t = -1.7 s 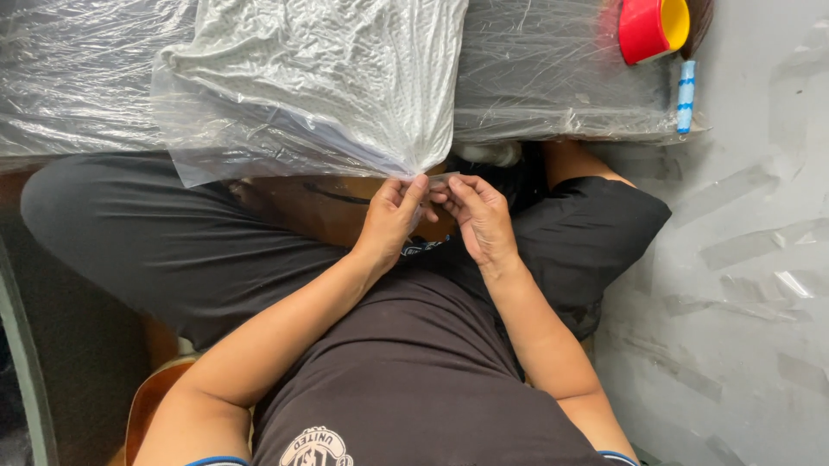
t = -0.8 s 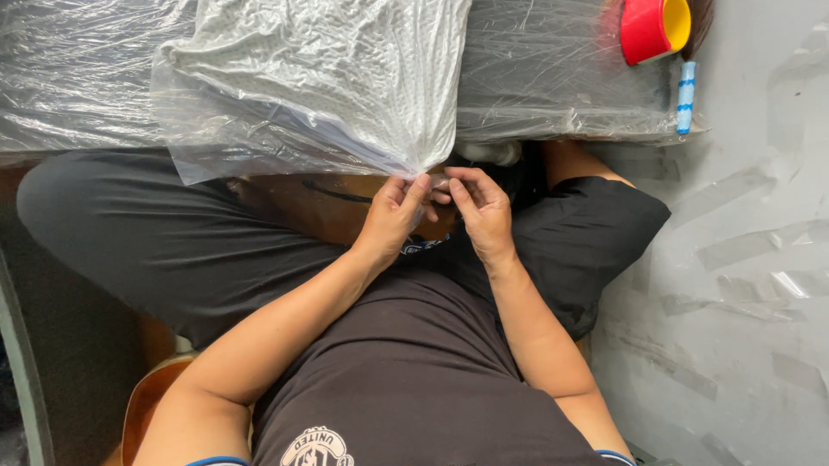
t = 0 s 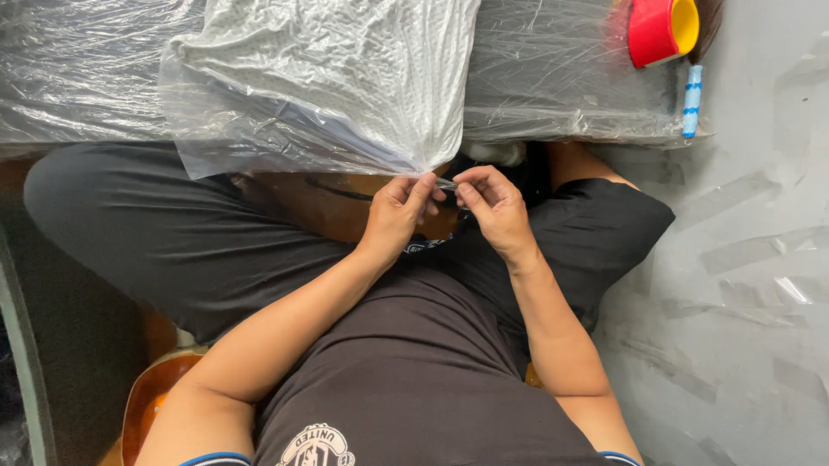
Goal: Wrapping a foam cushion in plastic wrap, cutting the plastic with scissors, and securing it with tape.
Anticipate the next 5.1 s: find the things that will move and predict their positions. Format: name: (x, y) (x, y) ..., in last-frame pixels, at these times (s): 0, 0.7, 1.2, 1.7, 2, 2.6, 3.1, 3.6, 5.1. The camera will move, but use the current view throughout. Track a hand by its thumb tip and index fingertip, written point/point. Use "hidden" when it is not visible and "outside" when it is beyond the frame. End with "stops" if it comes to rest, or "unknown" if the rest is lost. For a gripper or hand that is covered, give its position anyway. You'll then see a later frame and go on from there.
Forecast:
white foam cushion in clear plastic: (339, 62) (340, 63) (338, 62) (338, 55) (341, 25) (341, 54) (342, 54) (340, 58) (344, 7)
left hand: (431, 175)/(436, 190) (430, 172)/(437, 182) (432, 173)/(440, 185) (430, 173)/(435, 184) (430, 174)/(437, 189) (430, 174)/(437, 189) (430, 176)/(440, 190) (422, 190)/(431, 197) (403, 191)/(419, 179)
right hand: (460, 184)/(455, 176) (459, 186)/(457, 185) (464, 185)/(460, 204) (459, 197)/(454, 184) (459, 188)/(456, 198) (452, 172)/(461, 213) (451, 181)/(443, 186) (423, 179)/(418, 183) (420, 181)/(412, 161)

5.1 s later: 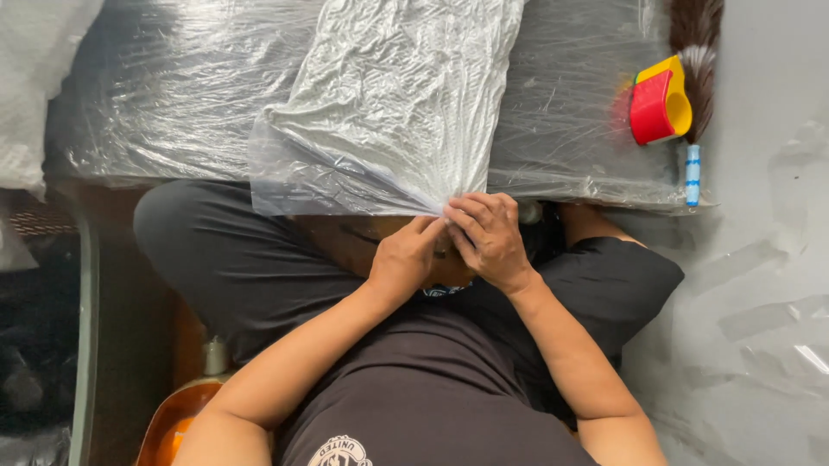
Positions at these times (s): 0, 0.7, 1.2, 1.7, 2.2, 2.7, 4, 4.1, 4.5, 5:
white foam cushion in clear plastic: (399, 91) (414, 48) (414, 34) (415, 33) (414, 13) (428, 4) outside outside (435, 7) outside
left hand: (433, 234)/(448, 225) (437, 197)/(432, 196) (432, 184)/(453, 158) (436, 159)/(462, 124) (446, 141)/(465, 86) (439, 108)/(443, 52) (428, 41)/(433, 6) (432, 92)/(457, 37) (429, 102)/(456, 33) (455, 80)/(465, 31)
right hand: (449, 226)/(443, 208) (450, 206)/(437, 189) (459, 188)/(451, 158) (448, 184)/(458, 155) (444, 140)/(459, 102) (466, 114)/(472, 94) (475, 47)/(477, 77) (475, 42)/(474, 72) (494, 41)/(497, 65) (479, 98)/(505, 5)

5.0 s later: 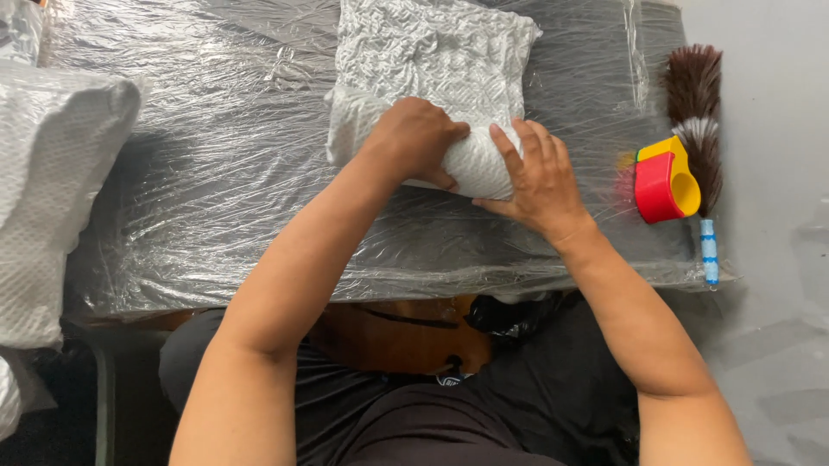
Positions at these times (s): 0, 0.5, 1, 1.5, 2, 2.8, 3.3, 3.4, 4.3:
white foam cushion in clear plastic: (430, 104) (437, 176) (422, 215) (430, 193) (432, 194) (422, 196) (411, 176) (407, 174) (419, 161)
left hand: (451, 187)/(457, 140) (472, 280)/(488, 223) (455, 322)/(451, 255) (454, 227)/(442, 222) (459, 210)/(439, 195) (450, 229)/(425, 174) (449, 173)/(413, 141) (449, 166)/(407, 148) (438, 126)/(414, 98)
right hand: (477, 203)/(493, 127) (508, 281)/(524, 223) (496, 324)/(486, 254) (497, 258)/(471, 210) (497, 237)/(459, 199) (447, 232)/(469, 168) (465, 152)/(462, 142) (464, 149)/(462, 139) (460, 120)/(459, 130)

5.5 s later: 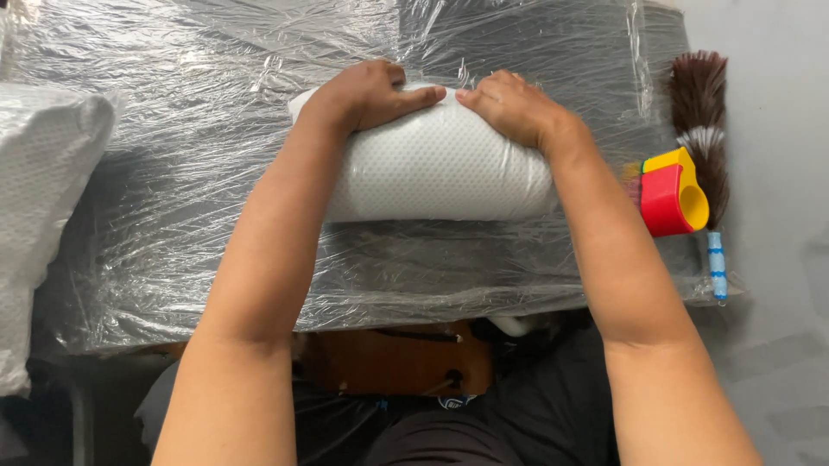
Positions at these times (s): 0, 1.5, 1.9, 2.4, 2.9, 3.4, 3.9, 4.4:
white foam cushion in clear plastic: (434, 153) (443, 238) (442, 251) (451, 245) (468, 226) (468, 231) (459, 248) (466, 251)
left hand: (443, 93)/(400, 100) (431, 313)/(423, 217) (423, 315)/(423, 238) (432, 304)/(444, 231) (464, 263)/(459, 208) (444, 274)/(492, 234) (451, 280)/(495, 263) (453, 276)/(497, 265)
right hand: (459, 89)/(475, 103) (462, 290)/(500, 235) (450, 313)/(462, 198) (471, 302)/(478, 227) (467, 274)/(493, 218) (479, 283)/(521, 237) (537, 306)/(591, 246) (655, 209)/(680, 201)

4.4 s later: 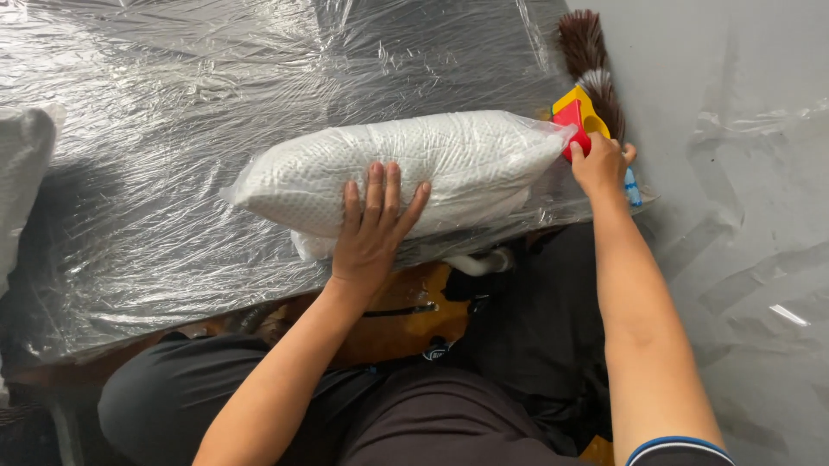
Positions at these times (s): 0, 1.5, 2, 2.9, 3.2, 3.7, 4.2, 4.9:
white foam cushion in clear plastic: (402, 175) (371, 188) (370, 188) (381, 178) (390, 165) (412, 175) (423, 200) (432, 204)
red and yellow tape dispenser: (578, 123) (426, 156) (428, 157) (424, 259) (442, 311) (455, 320) (451, 326) (452, 329)
left hand: (396, 202)/(429, 179) (401, 212)/(424, 184) (383, 209)/(391, 174) (378, 194)/(384, 159) (386, 185)/(385, 142) (403, 181)/(413, 150) (422, 222)/(426, 190) (451, 274)/(433, 212)
right hand: (570, 143)/(588, 133) (459, 107)/(449, 131) (451, 126)/(456, 145) (445, 277)/(445, 281) (459, 344)/(462, 332) (466, 351)/(458, 340) (462, 346)/(450, 345) (462, 346)/(451, 352)

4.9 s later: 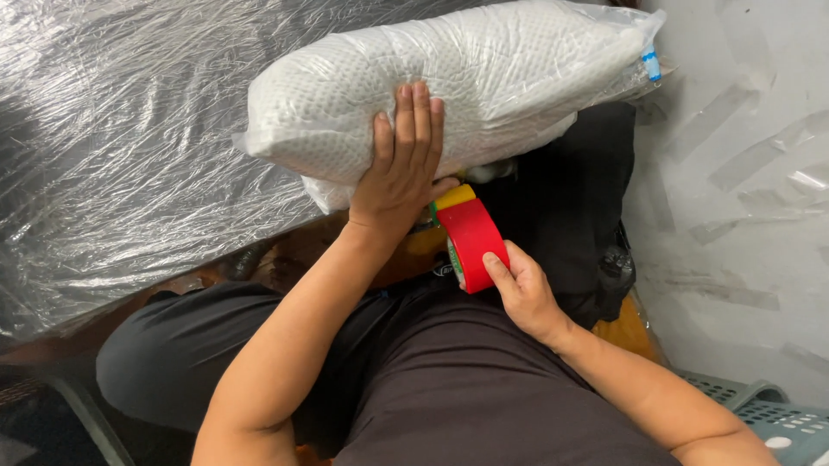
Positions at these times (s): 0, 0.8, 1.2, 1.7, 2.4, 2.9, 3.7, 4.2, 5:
white foam cushion in clear plastic: (434, 93) (438, 96) (438, 93) (435, 85) (425, 66) (417, 55) (418, 24) (416, 5) (418, 5)
red and yellow tape dispenser: (470, 239) (473, 230) (474, 232) (475, 242) (475, 247) (612, 152) outside outside outside
left hand: (462, 178)/(438, 101) (458, 167)/(437, 98) (451, 169)/(437, 97) (454, 161)/(432, 92) (453, 142)/(433, 25) (448, 140)/(427, 19) (485, 30)/outside (478, 6)/outside (444, 107)/outside
right hand: (486, 256)/(473, 263) (488, 217)/(470, 240) (479, 222)/(461, 233) (489, 216)/(474, 227) (468, 221)/(472, 238) (628, 137)/(616, 153) (568, 14)/(583, 20) (606, 27)/(619, 10) (540, 80)/(556, 55)

